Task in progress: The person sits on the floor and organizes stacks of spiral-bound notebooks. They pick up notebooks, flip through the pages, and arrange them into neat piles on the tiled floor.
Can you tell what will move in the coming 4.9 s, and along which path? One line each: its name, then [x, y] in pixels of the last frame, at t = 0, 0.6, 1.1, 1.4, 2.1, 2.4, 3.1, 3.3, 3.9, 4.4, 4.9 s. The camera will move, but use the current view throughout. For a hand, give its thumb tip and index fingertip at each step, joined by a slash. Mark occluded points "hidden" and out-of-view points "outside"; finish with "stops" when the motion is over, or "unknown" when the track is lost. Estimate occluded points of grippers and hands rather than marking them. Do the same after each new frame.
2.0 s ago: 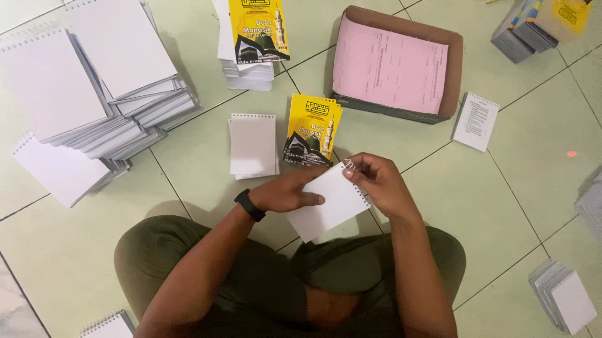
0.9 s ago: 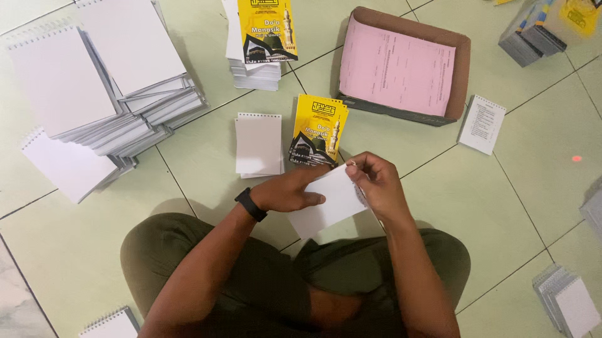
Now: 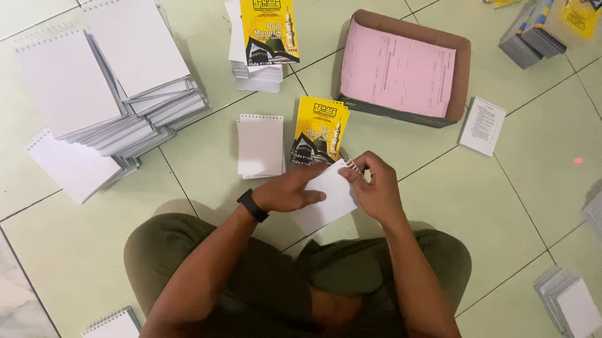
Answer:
blank white spiral notebook: [327, 197] [325, 191] [323, 188] [323, 187] [320, 183] [320, 181] [319, 182] [319, 181] [319, 180] [321, 185] [324, 191]
left hand: [322, 194]/[339, 160] [327, 188]/[329, 156] [320, 183]/[326, 150] [319, 183]/[326, 152] [318, 181]/[324, 151] [316, 179]/[322, 147] [316, 180]/[321, 152] [315, 179]/[320, 152] [316, 176]/[324, 153] [314, 182]/[323, 155] [317, 185]/[324, 157]
right hand: [342, 169]/[351, 172] [341, 171]/[351, 175] [345, 166]/[349, 167] [347, 167]/[351, 168] [345, 169]/[353, 170] [345, 170]/[356, 171] [349, 168]/[360, 170] [356, 166]/[358, 165] [349, 173]/[359, 172] [350, 174]/[357, 174] [342, 179]/[352, 174]

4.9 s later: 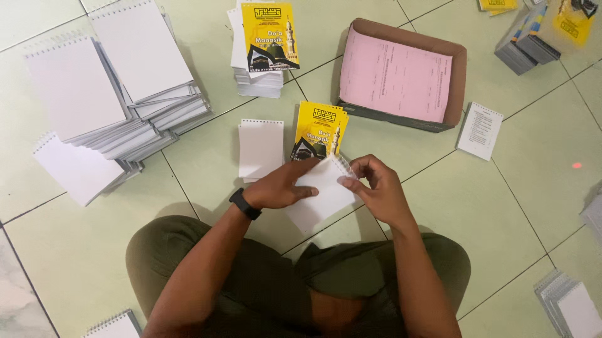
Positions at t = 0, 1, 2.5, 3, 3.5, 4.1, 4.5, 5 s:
blank white spiral notebook: [324, 193] [326, 200] [322, 194] [319, 188] [340, 179] [331, 170] [325, 157] [323, 140]
left hand: [316, 188]/[323, 160] [314, 196]/[329, 167] [317, 190]/[327, 163] [314, 184]/[323, 157] [317, 173]/[328, 171] [321, 171]/[321, 174] [310, 165]/[312, 155] [308, 151]/[302, 125]
right hand: [341, 181]/[351, 176] [344, 177]/[342, 175] [345, 181]/[351, 186] [345, 183]/[351, 178] [350, 179]/[357, 171] [352, 187]/[353, 188] [348, 165]/[355, 152] [332, 153]/[340, 141]

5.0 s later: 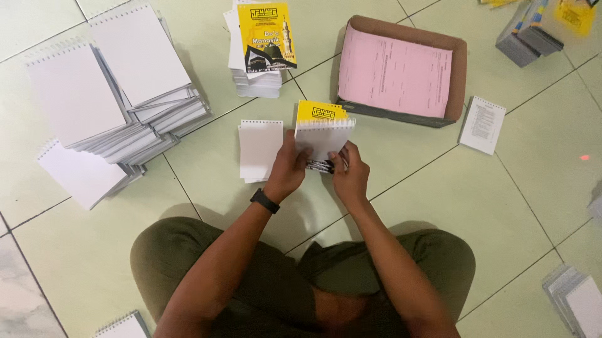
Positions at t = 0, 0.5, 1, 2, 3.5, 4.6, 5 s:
blank white spiral notebook: [323, 139] [308, 160] [1, 220] [73, 176] stops
yellow booklet covers: [267, 38] [267, 38] [267, 38] [267, 38] [267, 38] [301, 130] [298, 131]
left hand: [308, 150]/[301, 125] [290, 183]/[279, 171] [11, 241]/outside [210, 156]/[220, 160] [230, 163]/[233, 157] [228, 159]/[230, 153] [235, 154]/[233, 143]
right hand: [332, 152]/[339, 140] [323, 180]/[331, 166] [272, 239]/[271, 224] [288, 227]/[291, 236] [283, 58]/[285, 56] [323, 141]/[343, 125] [308, 157]/[307, 135]

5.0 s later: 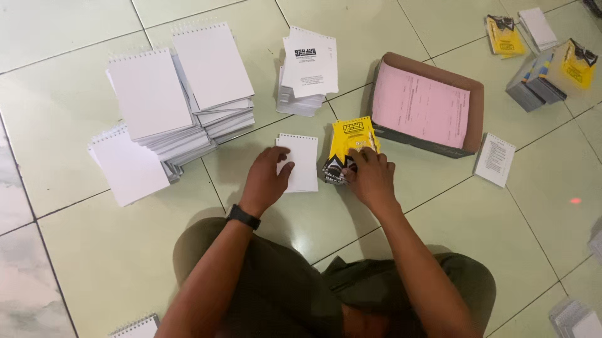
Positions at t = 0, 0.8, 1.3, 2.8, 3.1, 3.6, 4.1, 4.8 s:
stack of white printed booklet pages: [311, 63] [311, 58] [308, 57] [307, 52] stops
left hand: [291, 162]/[288, 152] [296, 70]/[279, 54] [283, 96]/[272, 60] [283, 106]/[274, 72] [283, 106]/[273, 73] [283, 105]/[274, 73] [285, 94]/[272, 69] [292, 70]/[276, 72]
right hand: [349, 172]/[350, 151] [324, 72]/[319, 92] [314, 98]/[307, 61] [322, 84]/[309, 66] [322, 81]/[309, 64] [319, 83]/[309, 64] [321, 84]/[309, 64] [325, 47]/[329, 68]

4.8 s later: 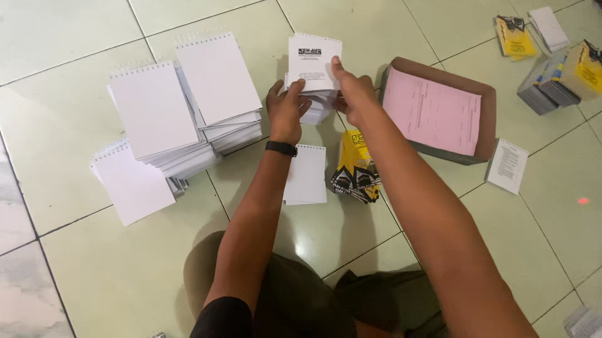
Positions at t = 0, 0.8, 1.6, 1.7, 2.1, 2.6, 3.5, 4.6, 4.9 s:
stack of white printed booklet pages: [314, 63] [359, 14] [434, 207] stops
stack of white printed booklet pages: [318, 98] [318, 98] [318, 98] [318, 98] [318, 98] [314, 78] [315, 75] [320, 74] [322, 74]
left hand: [300, 81]/[281, 81] [303, 102]/[304, 89] [321, 115]/[323, 86] [318, 114]/[323, 85] [296, 108]/[292, 74] [294, 118]/[282, 84] [287, 114]/[284, 87] [309, 87]/[285, 89] [314, 82]/[287, 90]
right hand: [334, 56]/[338, 77] [377, 22]/[375, 25] [445, 216]/[454, 218] [445, 218]/[455, 220] [351, 120]/[366, 91] [317, 121]/[308, 78] [324, 105]/[316, 90] [333, 77]/[334, 98] [333, 78]/[339, 93]

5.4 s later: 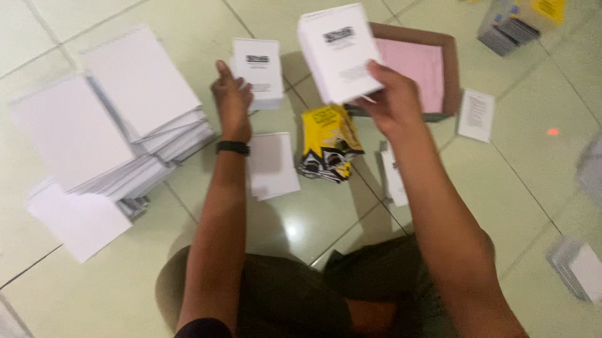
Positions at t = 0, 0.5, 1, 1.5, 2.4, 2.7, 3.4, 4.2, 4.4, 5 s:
stack of white printed booklet pages: [340, 54] [454, 166] stops
stack of white printed booklet pages: [258, 72] [258, 72] [258, 72] [246, 65] [235, 72] [345, 234] [394, 279] [394, 288] [401, 294] [391, 284]
left hand: [218, 64]/[236, 79] [240, 62]/[237, 74] [234, 82]/[223, 75] [229, 77]/[222, 90] [247, 84]/[242, 85] [315, 182]/[288, 150] [343, 250]/[317, 203] [349, 250]/[311, 210] [348, 249]/[312, 207] [344, 247]/[313, 208]
right hand: [369, 67]/[365, 64] [466, 178]/[465, 178] [448, 141]/[472, 130] [249, 62]/[282, 75] [250, 80]/[263, 80] [327, 187]/[337, 160] [342, 249]/[357, 207] [341, 250]/[358, 207] [342, 253]/[363, 204] [342, 251]/[353, 211]

